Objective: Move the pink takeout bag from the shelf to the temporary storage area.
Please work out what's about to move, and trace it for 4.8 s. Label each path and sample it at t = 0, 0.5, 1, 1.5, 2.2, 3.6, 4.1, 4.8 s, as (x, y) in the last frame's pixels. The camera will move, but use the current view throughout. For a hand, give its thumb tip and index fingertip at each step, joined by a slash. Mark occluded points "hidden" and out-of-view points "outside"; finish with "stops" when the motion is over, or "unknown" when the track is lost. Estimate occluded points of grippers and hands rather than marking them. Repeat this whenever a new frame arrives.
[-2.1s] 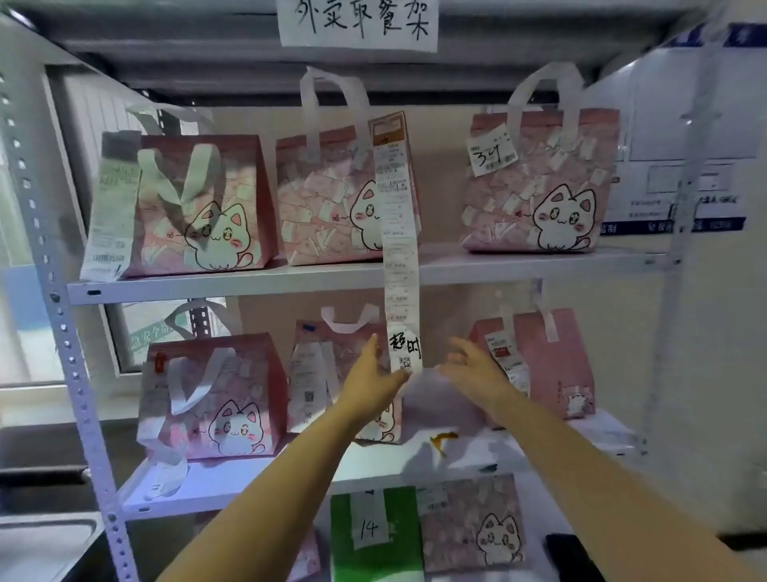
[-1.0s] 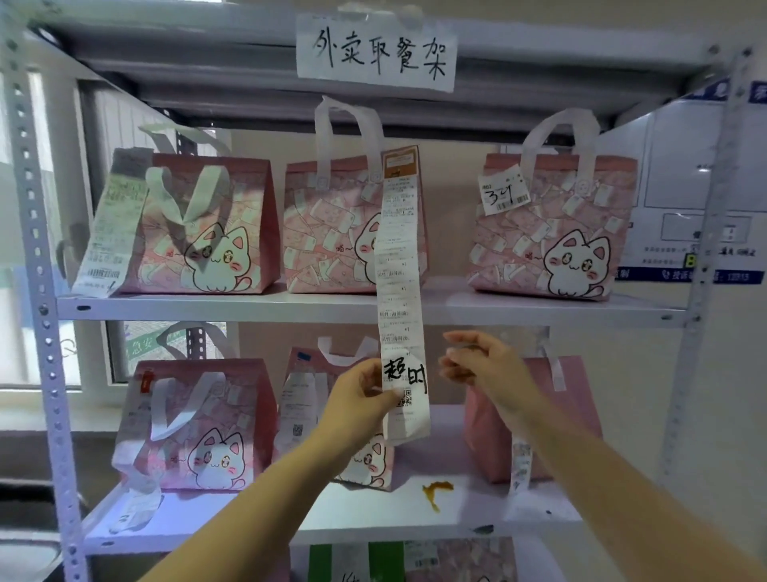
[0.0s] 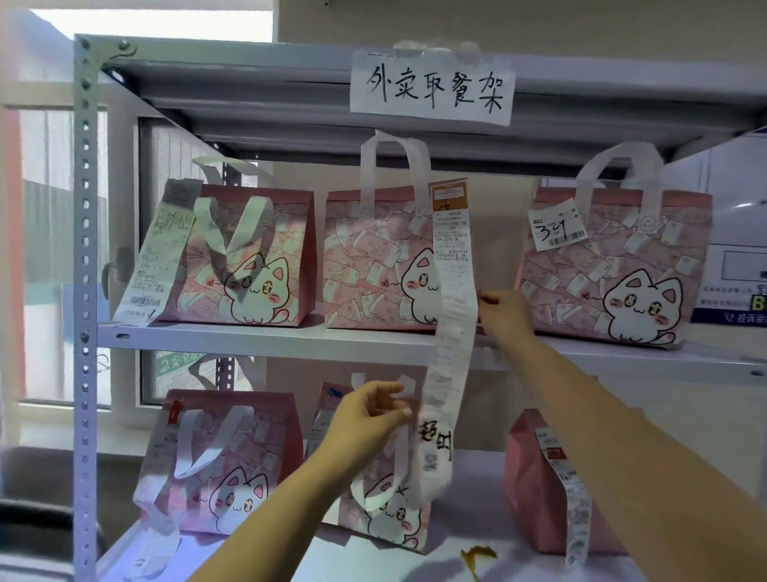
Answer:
pink cat-print takeout bag with long receipt: (393, 258) (418, 261) (423, 252) (497, 248) outside hidden hidden hidden
left hand: (409, 409)/(406, 387) (357, 286)/(328, 264) (376, 274)/(354, 273) (432, 290)/(409, 288) (690, 383)/(620, 345) unknown
right hand: (462, 296)/(460, 309) (501, 288)/(495, 295) (493, 275)/(483, 278) (595, 292)/(581, 282) outside unknown

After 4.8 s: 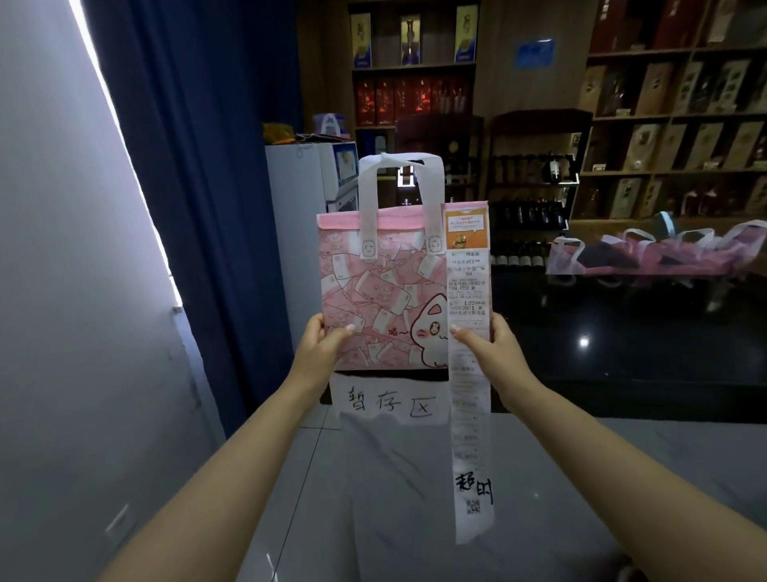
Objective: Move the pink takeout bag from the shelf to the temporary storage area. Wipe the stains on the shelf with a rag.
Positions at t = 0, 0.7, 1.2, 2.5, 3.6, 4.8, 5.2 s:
pink cat-print takeout bag with long receipt: (404, 288) (399, 272) (394, 278) hidden hidden hidden hidden
left hand: (352, 324)/(348, 315) (360, 312)/(350, 302) (327, 366)/(299, 326) unknown
right hand: (453, 325)/(466, 308) (440, 309)/(453, 295) (445, 340)/(459, 314) unknown

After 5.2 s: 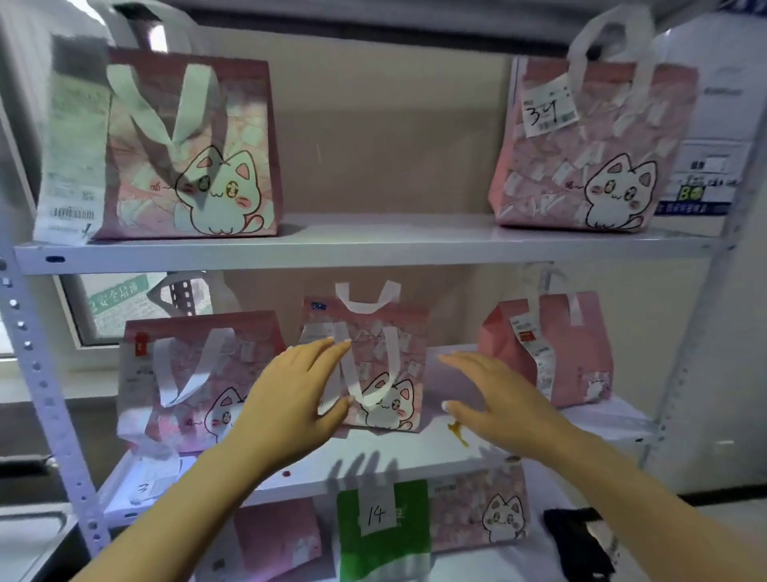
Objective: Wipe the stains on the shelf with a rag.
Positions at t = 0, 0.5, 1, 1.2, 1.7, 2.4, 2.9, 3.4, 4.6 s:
dark grey rag: (579, 544) (579, 544) (579, 544) (579, 544) (579, 544) (579, 544) (572, 537) (593, 556) (534, 520)
left hand: (351, 398)/(342, 350) (418, 391)/(407, 341) (506, 482)/(497, 439) (530, 531)/(518, 493) (513, 563)/(506, 520) outside/(524, 554) (544, 578)/(518, 543) (566, 581)/(532, 548) (506, 491)/(490, 482)
right hand: (442, 397)/(437, 347) (497, 389)/(491, 341) (594, 483)/(584, 440) (605, 536)/(592, 492) (617, 571)/(608, 531) (602, 552)/(588, 527) (579, 581)/(556, 541) (614, 554)/(589, 537) (554, 530)/(545, 496)

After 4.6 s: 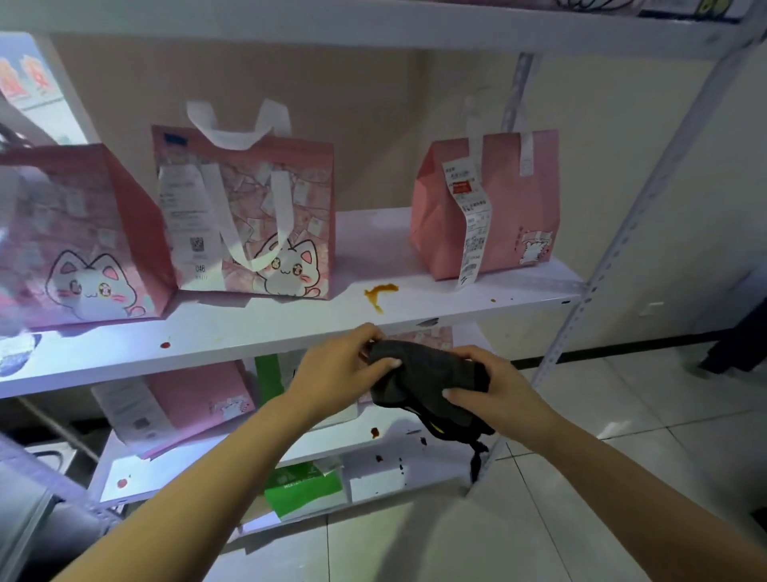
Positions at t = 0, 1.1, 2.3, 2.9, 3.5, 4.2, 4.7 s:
dark grey rag: (429, 382) (498, 297) (379, 281) (380, 299) (508, 293) (469, 304) (468, 301)
left hand: (398, 357)/(384, 348) (346, 304)/(320, 288) (324, 314)/(303, 296) (325, 313)/(303, 297) (364, 310)/(353, 297) (366, 311)/(354, 290) (366, 311)/(355, 290)
right hand: (442, 391)/(440, 360) (508, 292)/(504, 267) (355, 298)/(355, 274) (376, 331)/(369, 310) (520, 320)/(506, 296) (472, 324)/(464, 299) (473, 320)/(465, 293)

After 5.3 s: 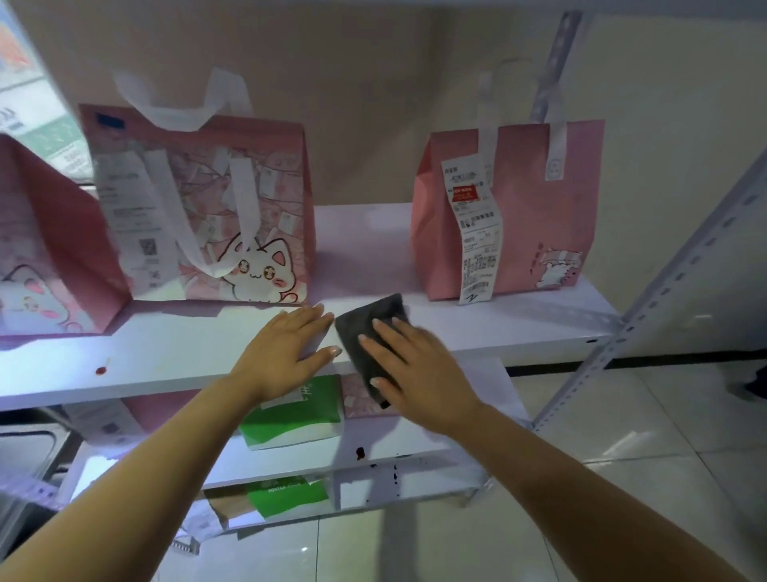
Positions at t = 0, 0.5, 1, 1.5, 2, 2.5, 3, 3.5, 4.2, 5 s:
dark grey rag: (375, 342) (368, 345) (230, 355) (89, 365) (135, 367) (87, 358) (72, 363) (116, 356) (274, 260) outside
left hand: (338, 345)/(332, 310) (257, 421)/(259, 372) (103, 421)/(80, 381) (73, 432)/(47, 377) (31, 422)/(15, 372) (29, 422)/(9, 378) (32, 428)/(11, 381) (30, 423)/(18, 383) (111, 280)/(90, 178) (130, 18)/outside
right hand: (377, 376)/(370, 336) (380, 393)/(358, 348) (249, 408)/(226, 364) (92, 419)/(68, 372) (134, 417)/(126, 370) (65, 392)/(79, 342) (48, 412)/(42, 347) (96, 405)/(79, 340) (285, 295)/(252, 215) outside

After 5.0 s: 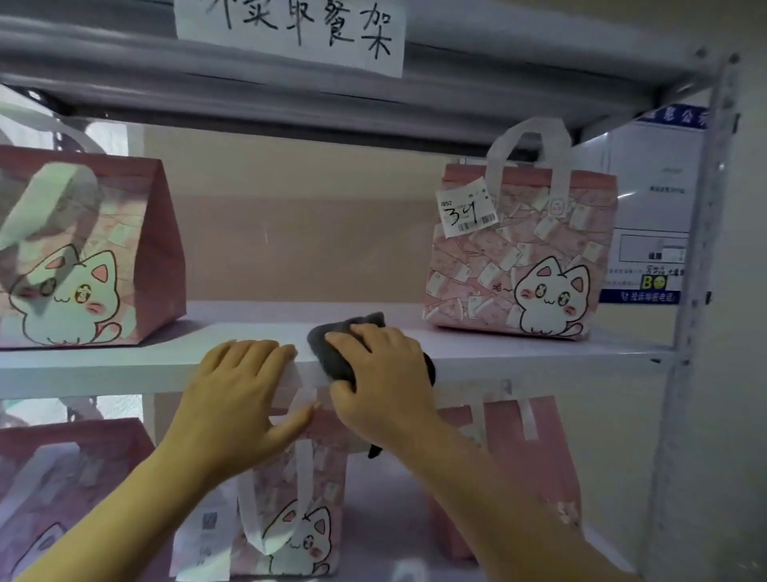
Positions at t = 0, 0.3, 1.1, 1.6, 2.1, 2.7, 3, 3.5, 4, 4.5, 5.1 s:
dark grey rag: (356, 350) (462, 351) outside outside outside outside outside outside outside outside outside
left hand: (313, 403)/(283, 362) (357, 388)/(331, 357) outside outside outside outside outside outside outside outside outside
right hand: (341, 379)/(332, 335) (465, 376)/(456, 336) outside outside outside outside outside outside outside outside outside

